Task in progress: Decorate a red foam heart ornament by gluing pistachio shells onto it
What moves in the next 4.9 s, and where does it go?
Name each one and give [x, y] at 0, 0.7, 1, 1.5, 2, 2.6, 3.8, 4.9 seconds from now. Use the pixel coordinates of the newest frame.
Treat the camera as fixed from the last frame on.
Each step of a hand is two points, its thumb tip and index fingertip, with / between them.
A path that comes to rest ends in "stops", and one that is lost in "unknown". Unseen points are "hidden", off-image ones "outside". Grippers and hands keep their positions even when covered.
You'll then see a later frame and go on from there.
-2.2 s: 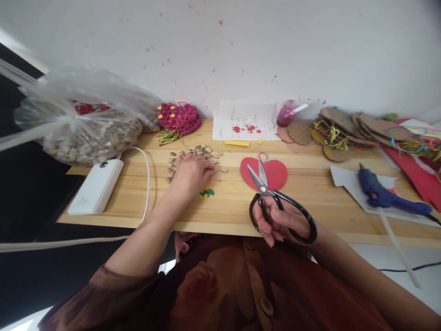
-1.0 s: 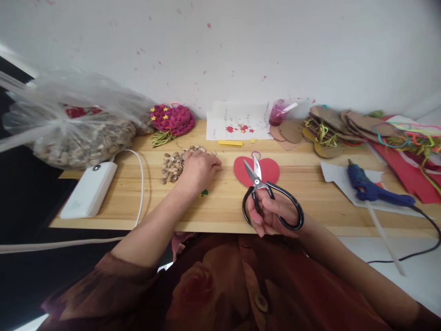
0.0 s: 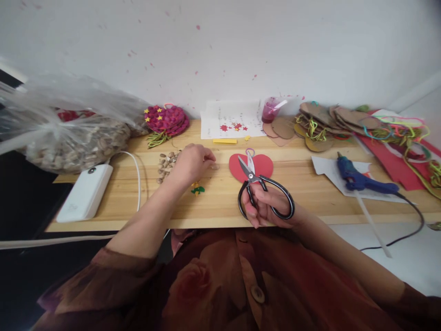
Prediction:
black-handled scissors: [255, 182] [255, 182] [255, 182] [257, 181] [258, 161] [259, 156] [252, 158] [243, 179]
pistachio shell: [214, 166] [214, 166] [214, 166] [218, 166] [230, 174] [234, 177] [229, 176] [225, 173]
left hand: [210, 162]/[214, 162] [213, 164]/[214, 165] [211, 161]/[215, 161] [214, 165]/[217, 167] [228, 173]/[227, 167] [233, 183]/[231, 177] [231, 181]/[228, 174] [225, 177]/[221, 169]
right hand: [256, 190]/[248, 202] [256, 191]/[248, 202] [256, 191]/[248, 202] [257, 190]/[249, 200] [236, 174]/[240, 173] [233, 175]/[244, 168] [232, 175]/[240, 169] [245, 188]/[252, 181]

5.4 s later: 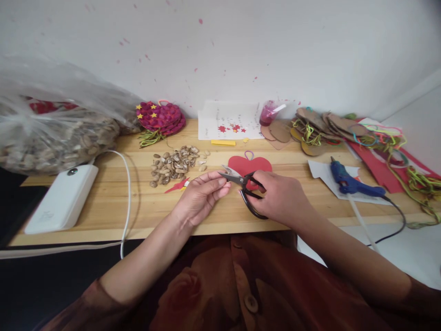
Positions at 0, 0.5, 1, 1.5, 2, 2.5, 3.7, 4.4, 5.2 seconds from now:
black-handled scissors: [244, 182] [244, 183] [246, 183] [251, 183] [252, 177] [241, 179] [237, 167] [243, 178] [243, 180]
pistachio shell: [226, 177] [227, 178] [226, 180] [229, 185] [226, 184] [226, 185] [226, 182] [219, 176] [222, 176]
right hand: [248, 190]/[254, 187] [248, 190]/[255, 189] [248, 189]/[257, 187] [254, 187]/[263, 186] [258, 183]/[267, 183] [228, 191]/[249, 191] [225, 188]/[237, 183] [243, 188]/[254, 187] [246, 186]/[254, 182]

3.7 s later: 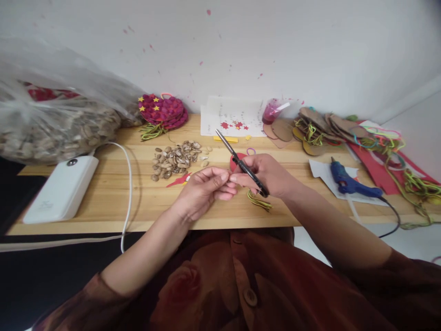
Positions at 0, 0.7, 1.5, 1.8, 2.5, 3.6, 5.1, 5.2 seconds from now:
black-handled scissors: [240, 163] [246, 174] [245, 177] [246, 178] [250, 181] [251, 182] [261, 178] [266, 173]
pistachio shell: [229, 177] [222, 171] [225, 171] [225, 171] [228, 176] [229, 180] [221, 173] [220, 164]
left hand: [232, 175]/[230, 177] [228, 177]/[222, 171] [230, 175]/[222, 176] [231, 175]/[224, 176] [232, 179]/[227, 177] [235, 185]/[230, 180] [221, 175]/[221, 174] [216, 166]/[218, 167]
right hand: [228, 183]/[240, 179] [245, 185]/[256, 184] [248, 183]/[256, 179] [249, 184]/[259, 183] [249, 185]/[262, 186] [249, 189]/[261, 183] [256, 187]/[272, 188] [264, 182]/[278, 185]

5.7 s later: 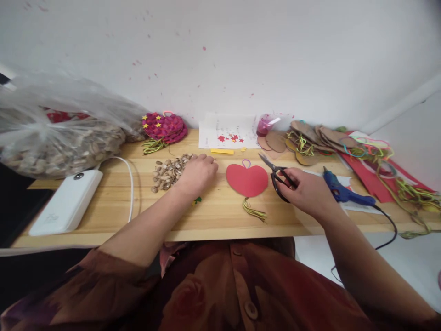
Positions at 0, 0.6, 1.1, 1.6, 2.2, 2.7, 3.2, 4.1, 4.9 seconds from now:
black-handled scissors: [275, 171] [243, 193] [254, 183] [278, 165] [278, 163] [275, 164] stops
pistachio shell: hidden hidden hidden hidden hidden hidden hidden [178, 167] [214, 184]
left hand: [210, 170]/[211, 172] [200, 171]/[202, 170] [211, 180]/[213, 178] [207, 163]/[214, 162] [207, 181]/[217, 182] [210, 190]/[222, 183] [195, 200]/[208, 201] [182, 170]/[182, 165] [214, 184]/[211, 183]
right hand: [275, 183]/[282, 186] [252, 202]/[251, 193] [259, 192]/[260, 184] [278, 173]/[281, 173] [279, 170]/[281, 169] [277, 171]/[281, 171] [276, 173]/[280, 171] stops

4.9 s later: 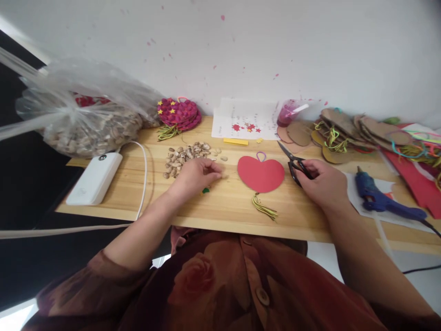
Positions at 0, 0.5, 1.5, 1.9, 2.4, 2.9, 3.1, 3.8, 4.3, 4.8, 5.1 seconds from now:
black-handled scissors: [293, 160] [292, 160] [293, 160] [292, 161] [292, 160] [295, 159] [304, 158] [245, 184] [242, 185] stops
pistachio shell: [223, 175] [225, 176] [225, 174] hidden hidden hidden [230, 168] [224, 171] [223, 174] [223, 179] [223, 179]
right hand: [292, 169]/[297, 167] [292, 169]/[297, 167] [293, 169]/[297, 167] [292, 170]/[296, 167] [291, 170]/[296, 168] [293, 168]/[296, 165] [294, 168]/[298, 162] [240, 199]/[252, 189] [240, 198]/[251, 188] [237, 201]/[253, 197] [237, 202]/[256, 202]

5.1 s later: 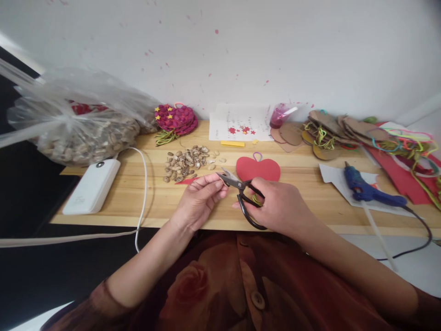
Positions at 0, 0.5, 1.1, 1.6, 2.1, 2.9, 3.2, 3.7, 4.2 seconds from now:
black-handled scissors: [244, 187] [245, 190] [244, 189] [243, 191] [245, 193] [244, 195] stops
pistachio shell: [224, 178] [223, 182] [222, 181] [221, 186] [220, 187] [217, 190] stops
left hand: [226, 182]/[222, 179] [223, 186]/[219, 181] [227, 188]/[218, 179] [228, 192]/[223, 184] [225, 192]/[222, 186] [224, 197]/[222, 188] [223, 198]/[223, 189] stops

